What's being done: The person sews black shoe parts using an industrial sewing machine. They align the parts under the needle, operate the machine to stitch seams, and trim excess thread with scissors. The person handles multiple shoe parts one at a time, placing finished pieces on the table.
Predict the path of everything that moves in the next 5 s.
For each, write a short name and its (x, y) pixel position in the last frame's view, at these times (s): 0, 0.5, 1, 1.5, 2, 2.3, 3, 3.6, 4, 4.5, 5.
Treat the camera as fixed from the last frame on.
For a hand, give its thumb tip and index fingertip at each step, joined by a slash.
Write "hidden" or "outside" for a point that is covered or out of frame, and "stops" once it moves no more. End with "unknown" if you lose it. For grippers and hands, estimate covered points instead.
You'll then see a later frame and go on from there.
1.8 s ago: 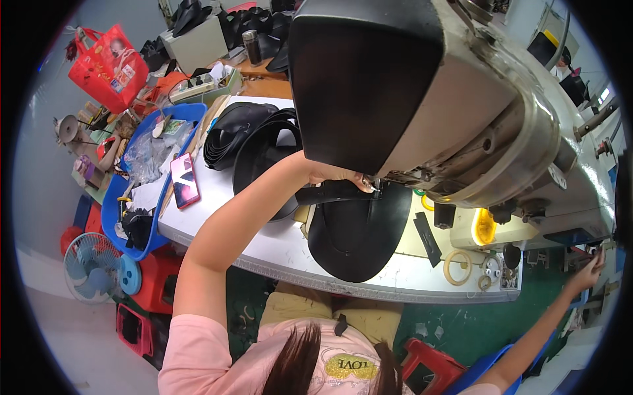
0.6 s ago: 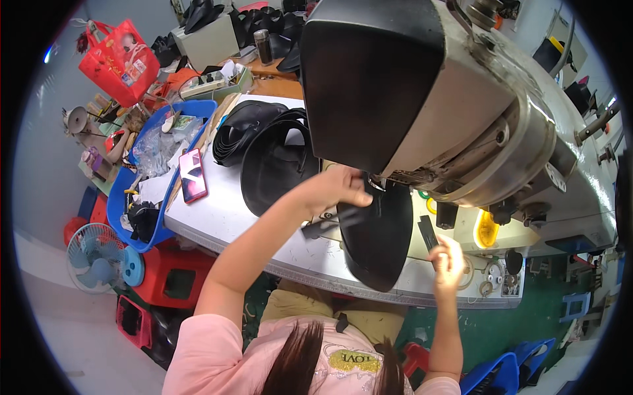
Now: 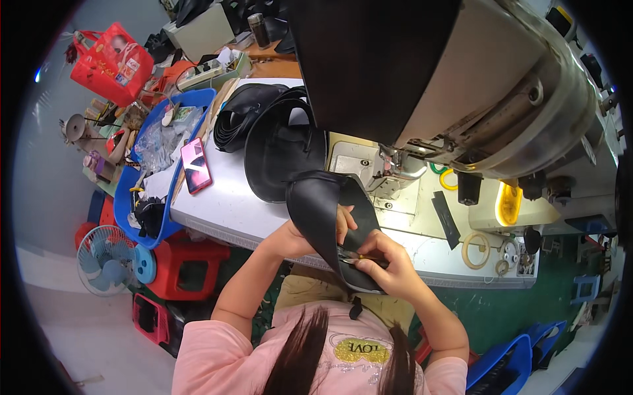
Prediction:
black leather shoe upper: (331, 217) (363, 212) (326, 212) (335, 204) (337, 205) (340, 206) (382, 214) (390, 217) (376, 235) (372, 235) (369, 238)
small thread snips: (358, 260) (432, 245) (428, 235) (391, 248) (397, 245) (402, 232) (420, 231) (435, 230) (419, 238) (419, 239) (437, 240)
left hand: (338, 255)/(331, 246) (318, 227)/(326, 210) (320, 247)/(331, 234) (317, 236)/(330, 224) (342, 246)/(344, 229) (347, 246)/(345, 226) (363, 292)/(378, 281) (368, 269)/(383, 258) (356, 278)/(369, 270) (354, 276)/(364, 268) (317, 243)/(329, 220)
right hand: (360, 264)/(367, 258) (415, 240)/(425, 224) (407, 226)/(407, 217) (370, 246)/(372, 251) (374, 241)/(378, 249) (374, 244)/(390, 225) (408, 254)/(407, 223) (396, 257)/(398, 228) (383, 271)/(381, 245) (381, 270)/(382, 240) (398, 278)/(393, 236)

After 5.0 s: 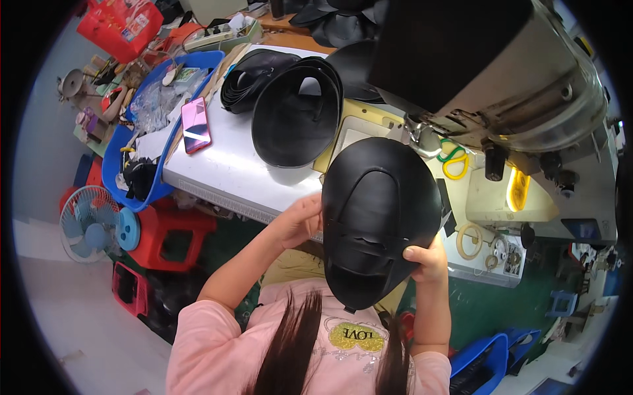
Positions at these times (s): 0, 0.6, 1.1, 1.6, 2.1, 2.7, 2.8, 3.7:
black leather shoe upper: (378, 212) (375, 204) (396, 171) (408, 175) (407, 177) (413, 171) stops
small thread snips: (444, 221) (426, 208) (438, 197) (449, 186) (449, 182) hidden hidden hidden
left hand: (324, 212)/(335, 191) (325, 234)/(338, 211) (378, 184)/(390, 176) (392, 154)/(403, 148) (392, 149)/(400, 146) (386, 137)/(395, 135) stops
right hand: (404, 254)/(401, 214) (389, 233)/(390, 202) (405, 182)/(405, 164) (426, 182)/(437, 186) (428, 177)/(435, 181) (592, 262)/(592, 259) unknown

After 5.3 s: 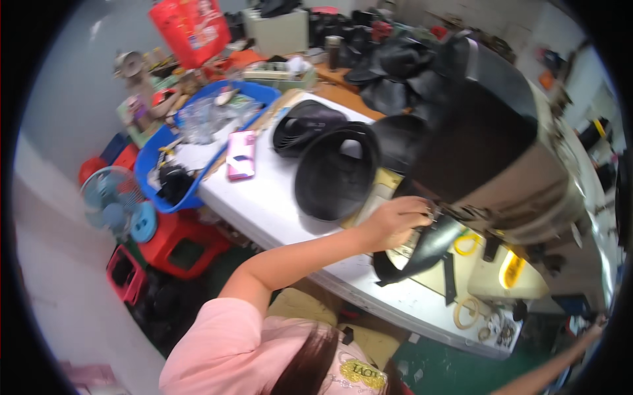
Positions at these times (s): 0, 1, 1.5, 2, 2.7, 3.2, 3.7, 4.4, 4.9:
black leather shoe upper: (427, 242) (433, 240) (359, 280) (346, 262) (335, 241) (333, 185) (338, 190) stops
black leather shoe upper: (307, 120) (307, 120) (307, 120) (307, 120) (307, 120) (307, 120) (312, 121) (357, 249) (379, 263)
black slotted leather strap: (449, 277) (449, 277) (449, 277) (449, 277) (449, 277) (449, 277) (449, 277) (449, 270) (379, 305)
small thread snips: hidden hidden (456, 309) (382, 257) (393, 262) (375, 225) (428, 284) (456, 280) (394, 309)
left hand: (410, 223)/(426, 220) (408, 215)/(418, 215) (365, 248)/(371, 243) (349, 251)/(353, 238) (343, 218)/(347, 220) (283, 114)/(286, 116) (289, 113)/(286, 114) (325, 239)/(336, 239) (376, 277)/(382, 287)
right hand: (591, 319)/(591, 315) (561, 327)/(561, 320) (453, 298)/(462, 285) (379, 263)/(390, 256) (378, 259)/(377, 264) (360, 225)/(360, 230) (422, 278)/(421, 277) (450, 274)/(455, 277) (381, 300)/(380, 309)

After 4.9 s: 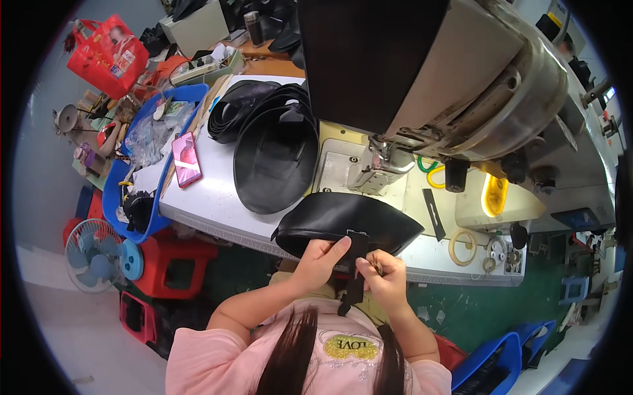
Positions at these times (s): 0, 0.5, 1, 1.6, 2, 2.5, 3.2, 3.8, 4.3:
black leather shoe upper: (346, 223) (346, 221) (340, 217) (343, 207) (350, 191) (361, 206) (356, 202) hidden hidden
black slotted leather strap: (355, 270) (354, 270) (339, 259) (329, 230) (326, 201) (338, 174) hidden hidden hidden
small thread snips: (378, 268) (378, 264) (426, 253) (393, 215) (400, 195) (425, 194) (422, 197) hidden hidden
left hand: (347, 239)/(358, 247) (357, 244)/(360, 242) (355, 244)/(356, 240) (344, 234)/(345, 224) (348, 208)/(346, 201) (378, 170)/(384, 151) unknown
right hand: (361, 262)/(363, 271) (360, 260)/(362, 270) (402, 244)/(407, 235) (357, 237)/(360, 217) (360, 208)/(369, 191) (397, 189)/(402, 175) (398, 186)/(402, 182) (520, 232)/(513, 227) (592, 241)/(595, 235)

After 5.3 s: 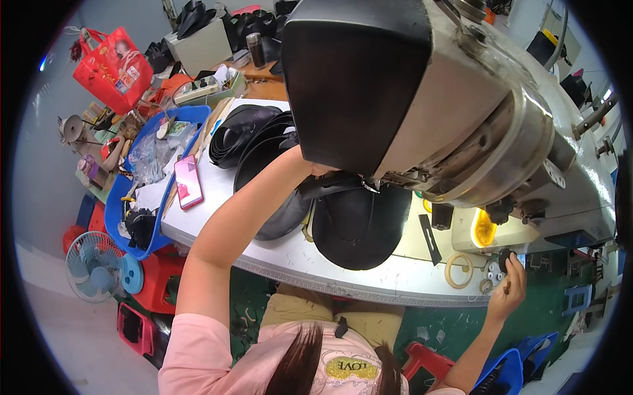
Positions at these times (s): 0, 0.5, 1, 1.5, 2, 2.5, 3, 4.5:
black leather shoe upper: hidden (356, 230) (359, 233) (369, 227) (337, 260) (323, 253) (315, 263) (330, 238)
black slotted leather strap: hidden (337, 196) (339, 196) (345, 191) hidden hidden hidden (326, 277)
small thread snips: (507, 286) (575, 270) (533, 277) (467, 281) (383, 277) (369, 278) (361, 283) (409, 245)
right hand: (511, 275)/(510, 260) (576, 263)/(578, 255) (611, 232)/(612, 229) (599, 265)/(597, 257) (389, 283)/(388, 274) (366, 282)/(373, 274) (361, 290)/(366, 275) (395, 240)/(401, 224)

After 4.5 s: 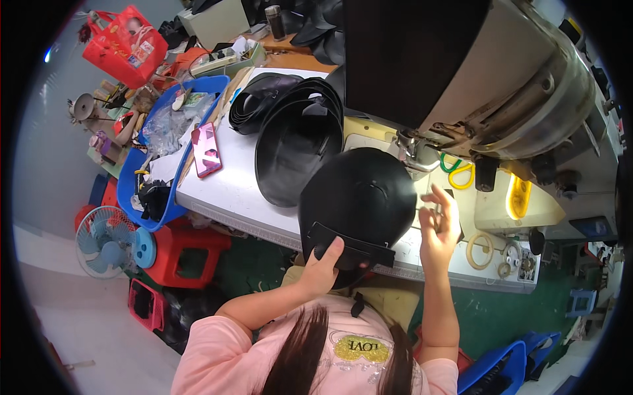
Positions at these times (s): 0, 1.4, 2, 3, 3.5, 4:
black leather shoe upper: (356, 205) (370, 204) (383, 204) (390, 236) stops
black slotted leather strap: (350, 247) (359, 239) (372, 236) (384, 263) (400, 253) (395, 251)
small thread snips: (437, 217) (429, 230) (442, 223) (454, 232) (437, 228) (435, 227)
left hand: (339, 235)/(357, 236) (342, 230)/(355, 218) (366, 257)/(378, 253) (342, 236)/(350, 224) (378, 274)/(390, 263) (374, 271)/(386, 261)
right hand: (422, 211)/(429, 195) (391, 249)/(397, 214) (406, 247)/(409, 214) (422, 264)/(418, 230) (404, 260)/(406, 225) (404, 253)/(403, 227)

